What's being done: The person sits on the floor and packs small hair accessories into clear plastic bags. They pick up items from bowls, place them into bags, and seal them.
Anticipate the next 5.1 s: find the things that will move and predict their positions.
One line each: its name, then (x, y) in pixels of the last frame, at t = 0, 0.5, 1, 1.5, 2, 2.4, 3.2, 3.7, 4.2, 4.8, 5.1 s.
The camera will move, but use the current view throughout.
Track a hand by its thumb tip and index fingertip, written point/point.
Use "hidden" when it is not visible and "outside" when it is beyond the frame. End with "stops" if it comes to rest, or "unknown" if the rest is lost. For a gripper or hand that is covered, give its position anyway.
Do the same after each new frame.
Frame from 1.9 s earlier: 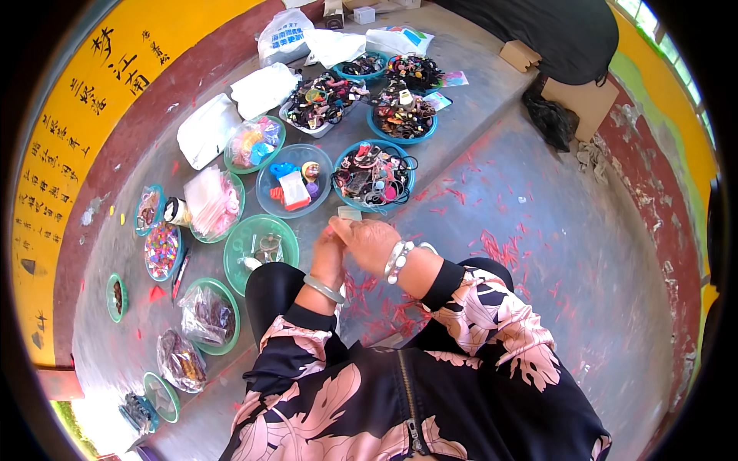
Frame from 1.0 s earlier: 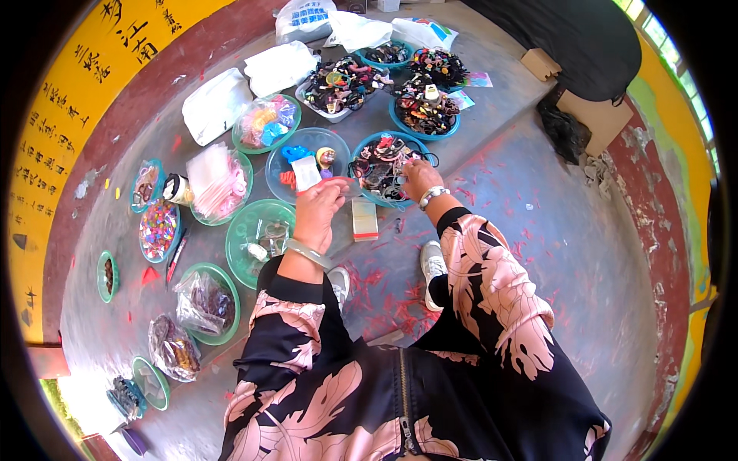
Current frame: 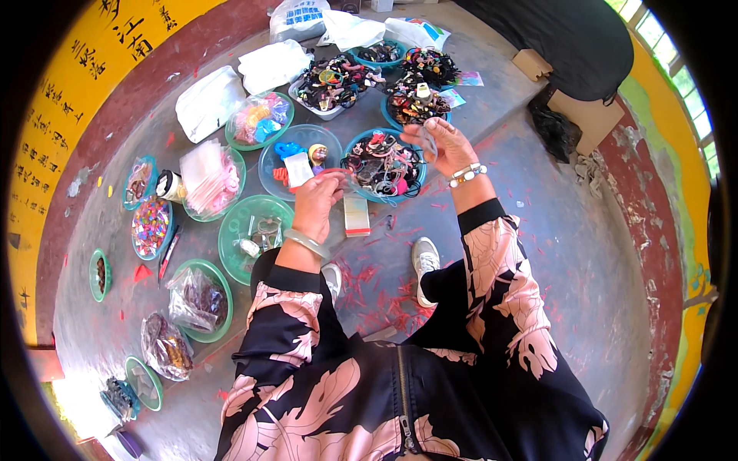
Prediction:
small clear plastic bag with red strip: (344, 182) (345, 183) (349, 185) (372, 205) (380, 203) (378, 206) (376, 207) (380, 212) (381, 205) stops
hair tie with pale blue bead: (426, 142) (433, 158) (420, 152) (386, 178) (373, 188) (381, 175) (384, 197) (387, 204) stops
left hand: (335, 176)/(342, 174) (338, 178)/(347, 176) (347, 180)/(356, 178) (369, 197)/(380, 194) (380, 202)/(390, 203) (377, 200)/(386, 201) (372, 201)/(381, 198) (382, 217)/(391, 203) (379, 208)/(387, 197) (368, 194)/(381, 185) (372, 202)/(382, 182)
right hand: (429, 124)/(427, 124) (437, 148)/(428, 140) (432, 145)/(417, 143) (399, 169)/(395, 168) (379, 180)/(378, 179) (389, 167)/(389, 162) (387, 199)/(386, 194) (388, 210)/(387, 203) (393, 188)/(390, 185) (395, 190)/(386, 185) (394, 199)/(384, 189)

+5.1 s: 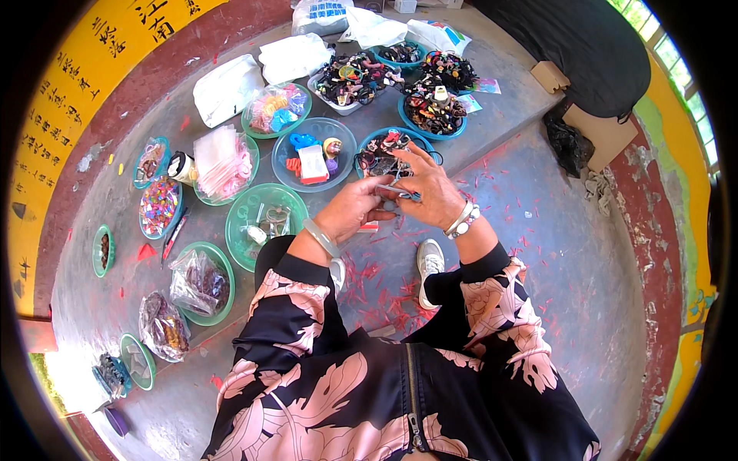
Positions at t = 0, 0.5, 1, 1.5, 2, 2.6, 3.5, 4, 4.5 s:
hair tie with pale blue bead: (392, 199) (390, 201) (390, 203) (390, 209) (389, 209) (393, 213) stops
right hand: (405, 196)/(395, 186) (410, 197)/(396, 190) (409, 202)/(395, 195) (406, 214)/(393, 207) (408, 197)/(399, 181) (406, 194)/(401, 190) (404, 208)/(406, 205) (403, 202)/(396, 196) (400, 207)/(393, 197)

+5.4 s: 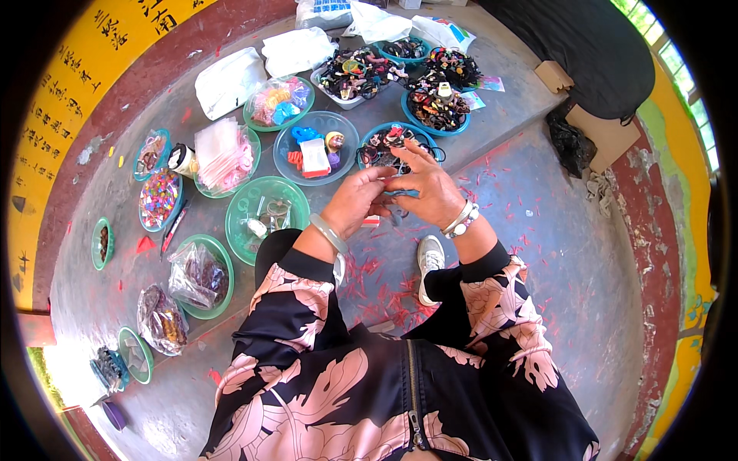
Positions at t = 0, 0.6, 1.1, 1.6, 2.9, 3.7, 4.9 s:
small clear plastic bag with red strip: (390, 204) (387, 200) (388, 198) (388, 195) (381, 182) stops
hair tie with pale blue bead: (394, 210) (391, 210) (394, 206) (391, 200) stops
left hand: (383, 180)/(395, 173) (386, 183)/(398, 173) (383, 178)/(394, 170) (381, 179)/(394, 169) (374, 166)/(387, 169) stops
right hand: (401, 197)/(392, 185) (402, 204)/(394, 196) (399, 195)/(394, 186) (402, 188)/(401, 183) (396, 183)/(395, 181) stops

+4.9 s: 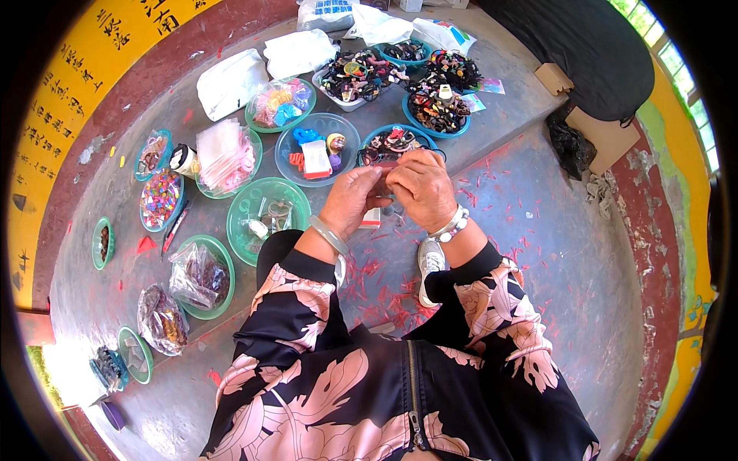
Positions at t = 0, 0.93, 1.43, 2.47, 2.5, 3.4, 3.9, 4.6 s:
small clear plastic bag with red strip: (385, 187) (392, 194) (399, 200) (397, 184) stops
hair tie with pale blue bead: (392, 202) (395, 204) (400, 208) (400, 195) (400, 194) (399, 193) (398, 194) (396, 187)
left hand: (376, 169)/(389, 172) (391, 183)/(397, 172) (389, 181)/(395, 173) (383, 175)/(387, 170) (383, 175)/(387, 170) (377, 170)/(387, 170) stops
right hand: (397, 183)/(396, 182) (403, 181)/(400, 178) (406, 179)/(404, 169) (405, 173)/(403, 172) (405, 174)/(403, 173) (408, 170)/(405, 169) (414, 166)/(407, 168) (423, 160)/(424, 154)

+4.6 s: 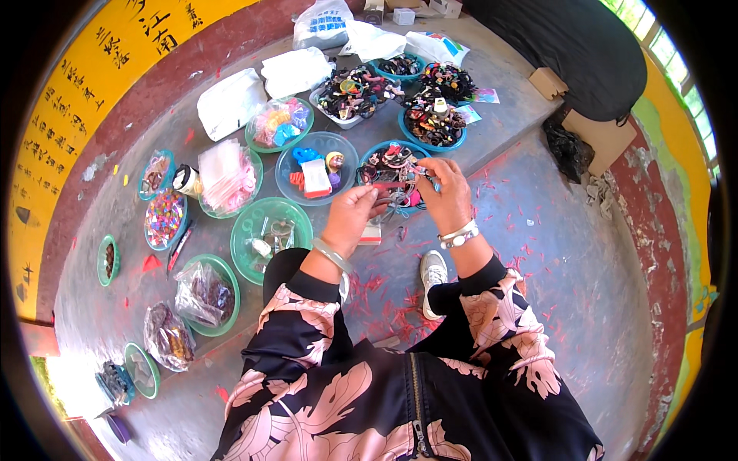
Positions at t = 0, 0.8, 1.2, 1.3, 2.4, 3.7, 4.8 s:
small clear plastic bag with red strip: (394, 196) (389, 211) (389, 213) (389, 214) (383, 237) (373, 292) (365, 296)
hair tie with pale blue bead: (394, 204) hidden hidden hidden (385, 242) (375, 296) (365, 302)
left hand: (374, 191)/(384, 189) (387, 212)/(393, 206) (386, 214)/(392, 208) (386, 215)/(392, 209) (372, 222)/(381, 219) (343, 272)/(359, 268) (336, 277)/(353, 272)
right hand: (420, 177)/(420, 170) (396, 207)/(399, 209) (396, 208)/(399, 208) (396, 209)/(398, 208) (449, 184)/(446, 186) (513, 223)/(508, 213) (484, 186)/(466, 191)

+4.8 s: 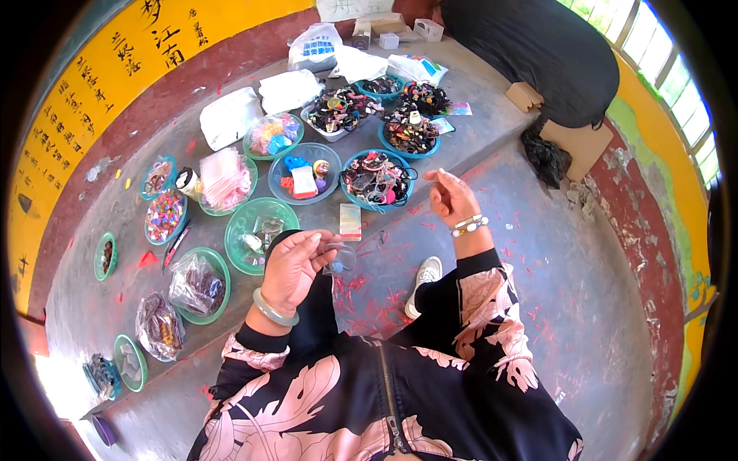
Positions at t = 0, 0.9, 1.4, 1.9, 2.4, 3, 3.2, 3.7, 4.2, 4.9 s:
small clear plastic bag with red strip: (338, 256) (355, 244) (358, 249) (356, 249) (356, 250) (354, 251) (344, 242) (356, 251) (344, 253) (255, 239)
hair tie with pale blue bead: (338, 262) (358, 250) (361, 255) (360, 257) (360, 258) (358, 258) (347, 248) (358, 256) (345, 260) (258, 242)
left hand: (314, 237)/(328, 235) (328, 232)/(342, 229) (339, 239)/(345, 235) (335, 237)/(344, 233) (331, 237)/(343, 231) (333, 236)/(339, 235) (326, 235)/(333, 233) (348, 242)/(353, 239) (332, 244)/(336, 245) (239, 232)/(241, 231)
right hand: (444, 171)/(429, 177) (358, 232)/(358, 230) (358, 233)/(358, 232) (360, 236)/(353, 228) (367, 240)/(355, 236) (369, 239)/(355, 236) (369, 227)/(361, 218) (363, 244)/(365, 240) (358, 244)/(364, 241) (365, 215)/(373, 221)

